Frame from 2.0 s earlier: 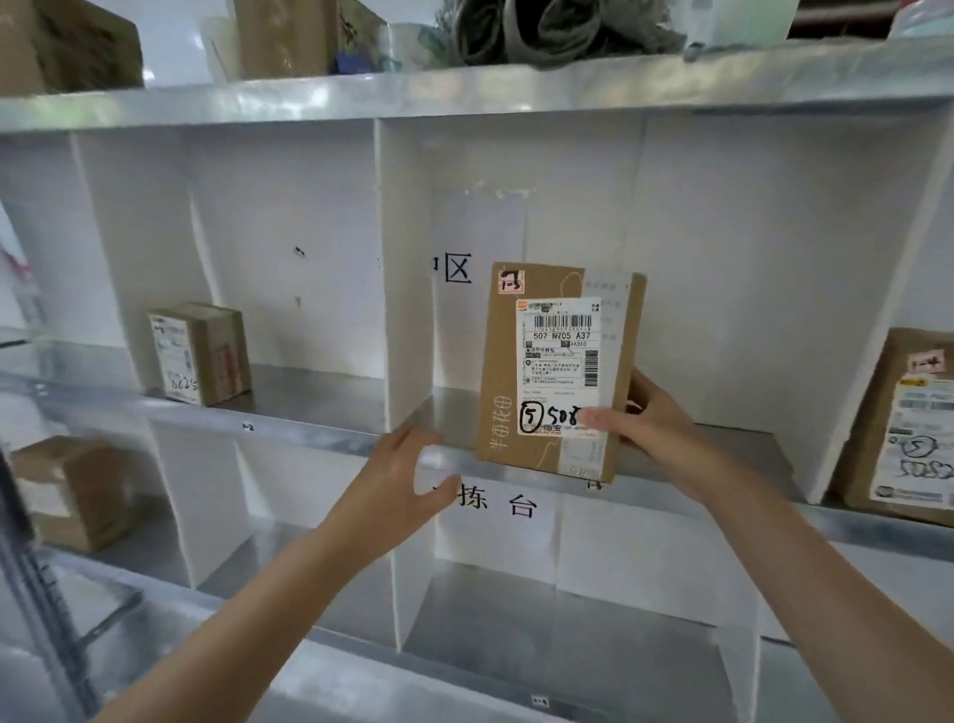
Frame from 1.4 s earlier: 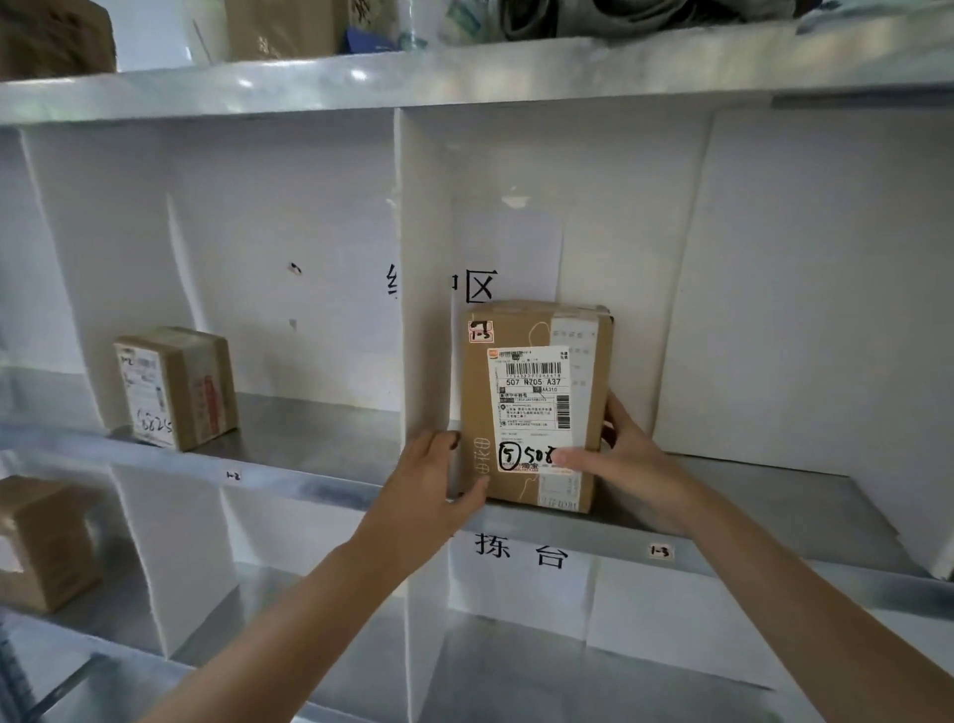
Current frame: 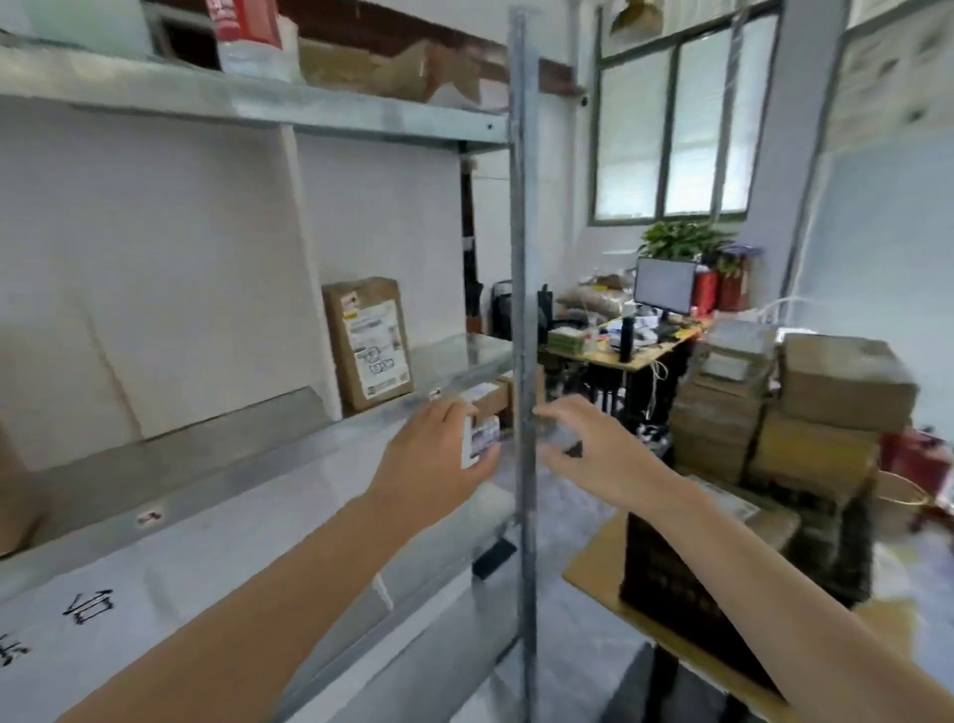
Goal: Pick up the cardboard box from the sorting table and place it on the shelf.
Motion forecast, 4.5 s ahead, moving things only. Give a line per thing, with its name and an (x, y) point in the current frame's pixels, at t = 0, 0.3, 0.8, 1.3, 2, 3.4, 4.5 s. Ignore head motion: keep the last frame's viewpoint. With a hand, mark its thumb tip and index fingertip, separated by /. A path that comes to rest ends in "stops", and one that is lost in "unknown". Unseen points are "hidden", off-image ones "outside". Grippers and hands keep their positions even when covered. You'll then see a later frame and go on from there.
taped cardboard box with 2-2 sticker: (845, 382) (845, 382) (845, 382) (846, 362) outside (663, 432) outside
left hand: (497, 441)/(477, 409) (735, 453)/(709, 417) (825, 401)/(807, 373) (856, 368)/(842, 349) (906, 313)/(885, 288) (641, 388)/(609, 387) outside
right hand: (532, 444)/(527, 408) (764, 454)/(758, 417) (889, 389)/(892, 384) (883, 371)/(890, 395) outside (697, 433)/(665, 404) outside

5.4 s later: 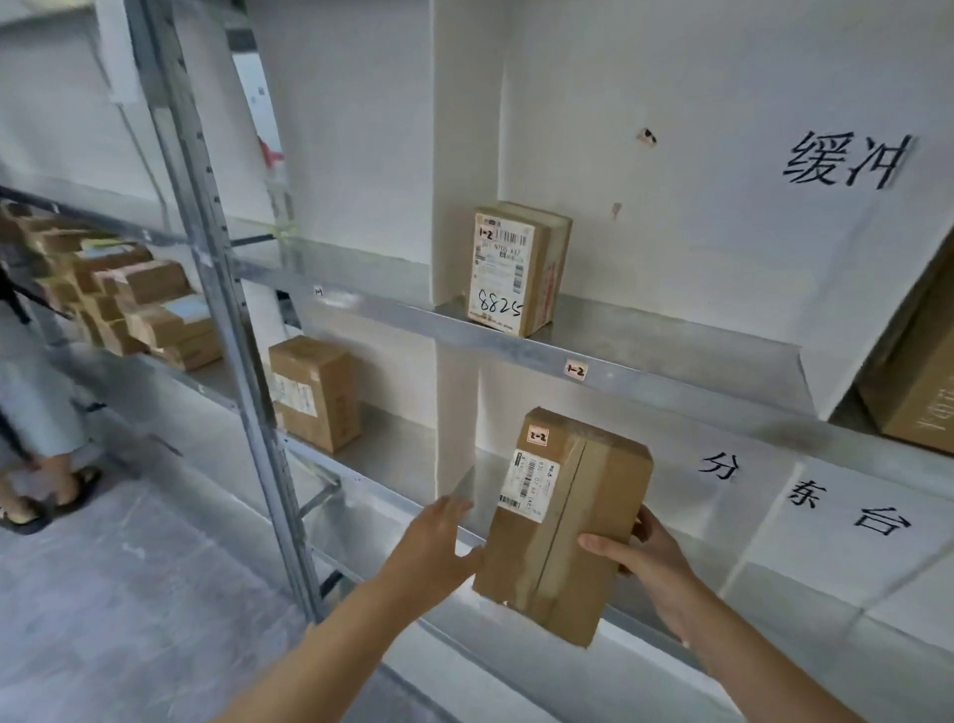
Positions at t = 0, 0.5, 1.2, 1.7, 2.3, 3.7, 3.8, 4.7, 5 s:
taped cardboard box with 2-2 sticker: (563, 525) (546, 481) (526, 475) (522, 477) (514, 483) stops
left hand: (487, 541)/(474, 494) (488, 512)/(480, 465) (490, 489)/(483, 445) (464, 499)/(473, 466) (578, 548)/(591, 505) unknown
right hand: (579, 549)/(609, 500) (547, 495)/(590, 460) (530, 503)/(562, 456) (502, 503)/(555, 489) (613, 552)/(651, 514) unknown

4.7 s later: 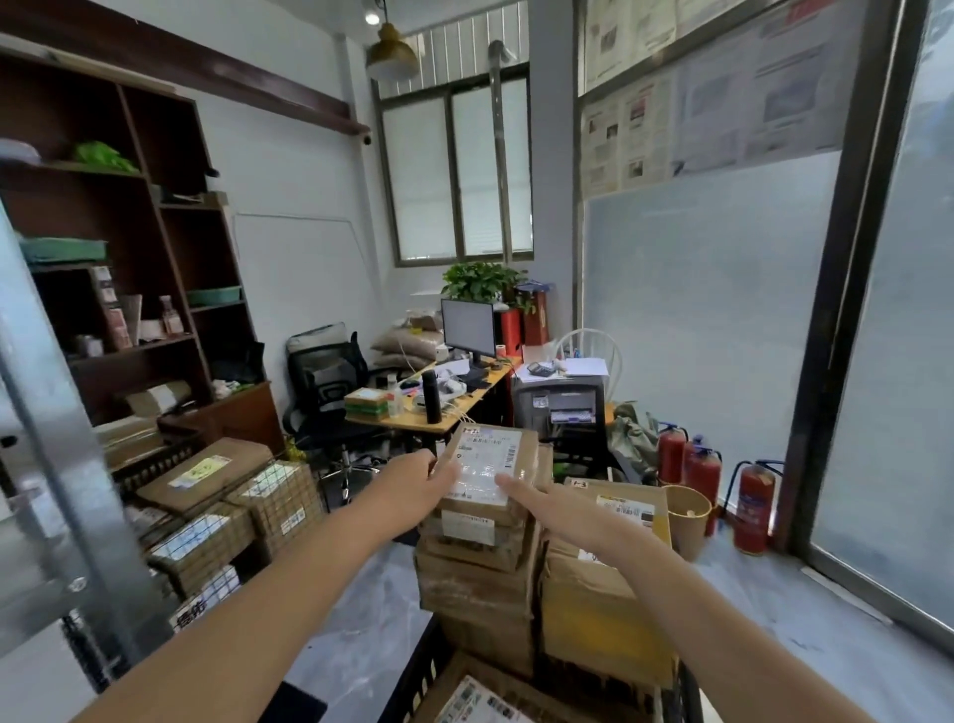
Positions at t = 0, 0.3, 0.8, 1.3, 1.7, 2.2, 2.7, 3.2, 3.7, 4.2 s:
small cardboard box with 1-2 sticker: (484, 480) (481, 461) (367, 512) outside hidden hidden hidden hidden hidden hidden
left hand: (459, 457)/(439, 486) (459, 456)/(445, 475) (317, 496)/(317, 483) outside unknown
right hand: (494, 466)/(511, 469) (496, 475)/(521, 438) (396, 542)/(414, 493) outside/(127, 706) unknown

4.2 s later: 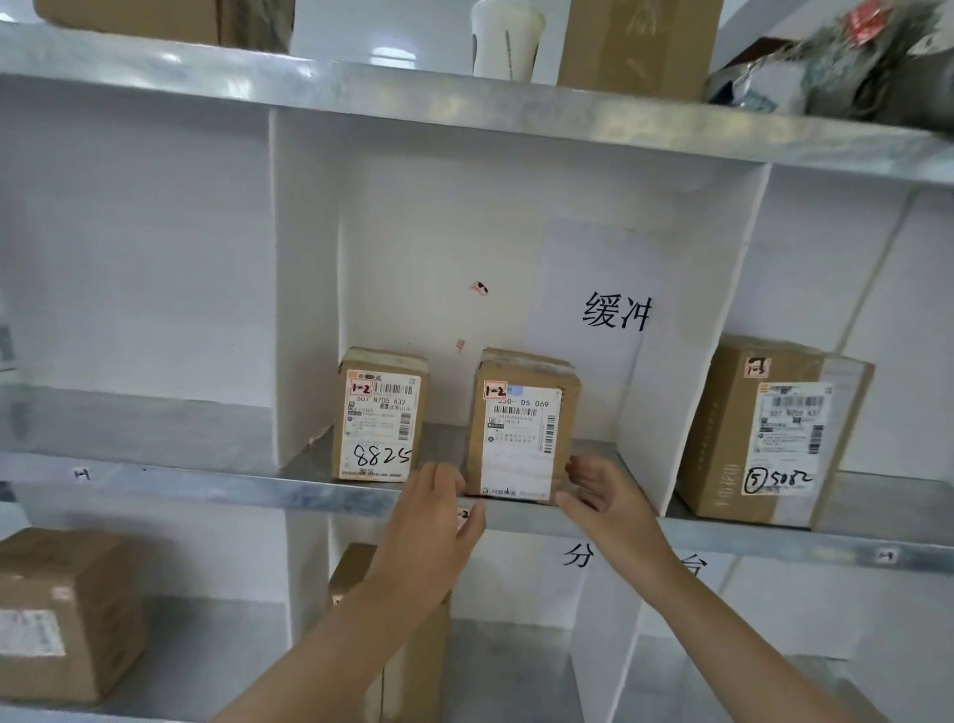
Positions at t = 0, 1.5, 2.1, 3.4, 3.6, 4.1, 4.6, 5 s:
left hand: (481, 496)/(467, 488) outside outside outside outside outside outside outside
right hand: (553, 500)/(565, 461) outside outside outside outside outside outside outside

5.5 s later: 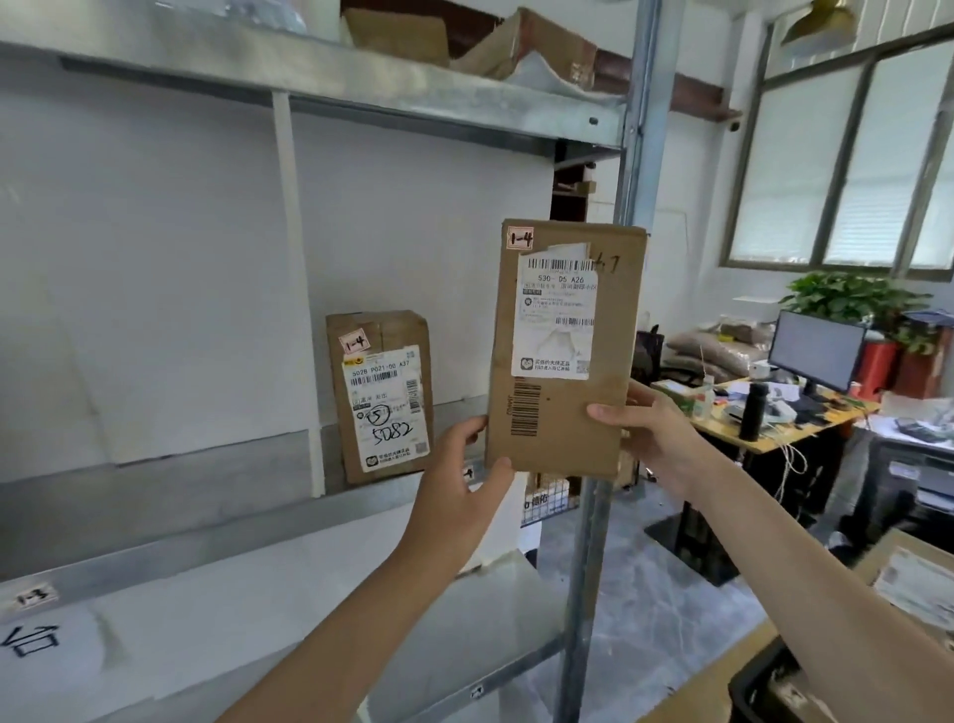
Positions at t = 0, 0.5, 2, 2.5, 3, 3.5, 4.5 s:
long cardboard box with 1-4 sticker: (566, 349) (515, 350) hidden hidden hidden hidden (507, 340)
cardboard box with yellow tape: outside outside outside outside outside outside (519, 597)
left hand: (506, 456)/(497, 417) (515, 450)/(484, 404) outside outside outside outside (324, 691)/(323, 643)
right hand: (587, 414)/(577, 379) (541, 399)/(532, 361) outside outside outside outside (570, 660)/(552, 574)

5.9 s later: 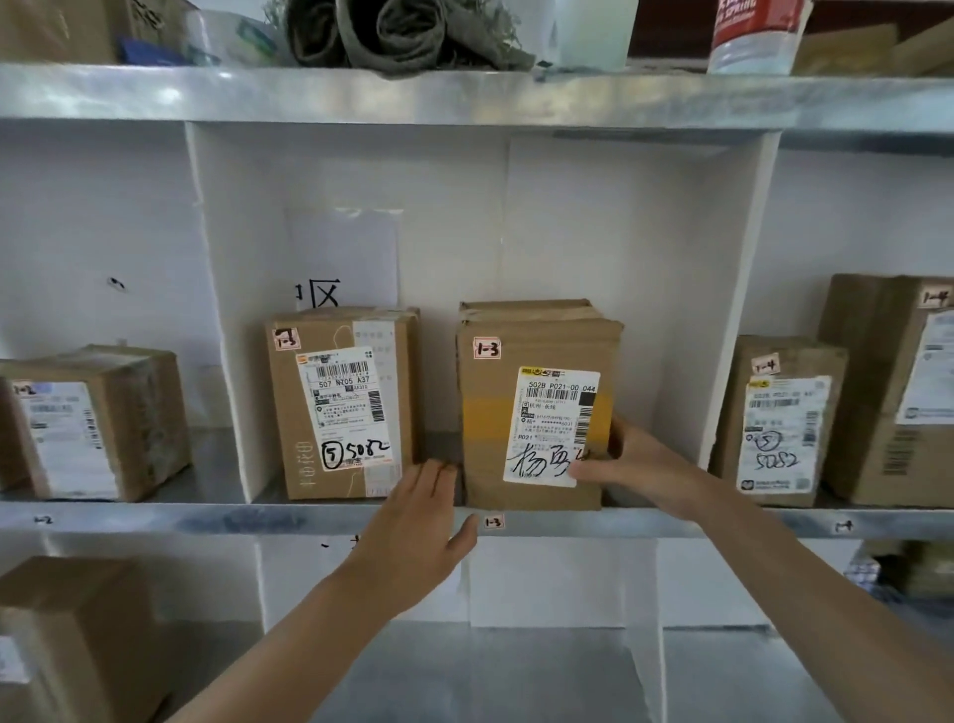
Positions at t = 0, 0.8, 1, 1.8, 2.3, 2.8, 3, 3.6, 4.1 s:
cardboard box with yellow tape: (538, 405) (509, 404) (509, 404) hidden hidden hidden hidden hidden hidden
left hand: (481, 509)/(463, 467) (573, 583)/(581, 539) (768, 707)/(774, 646) outside outside outside outside outside outside
right hand: (564, 475)/(567, 406) (695, 614)/(689, 568) outside unknown

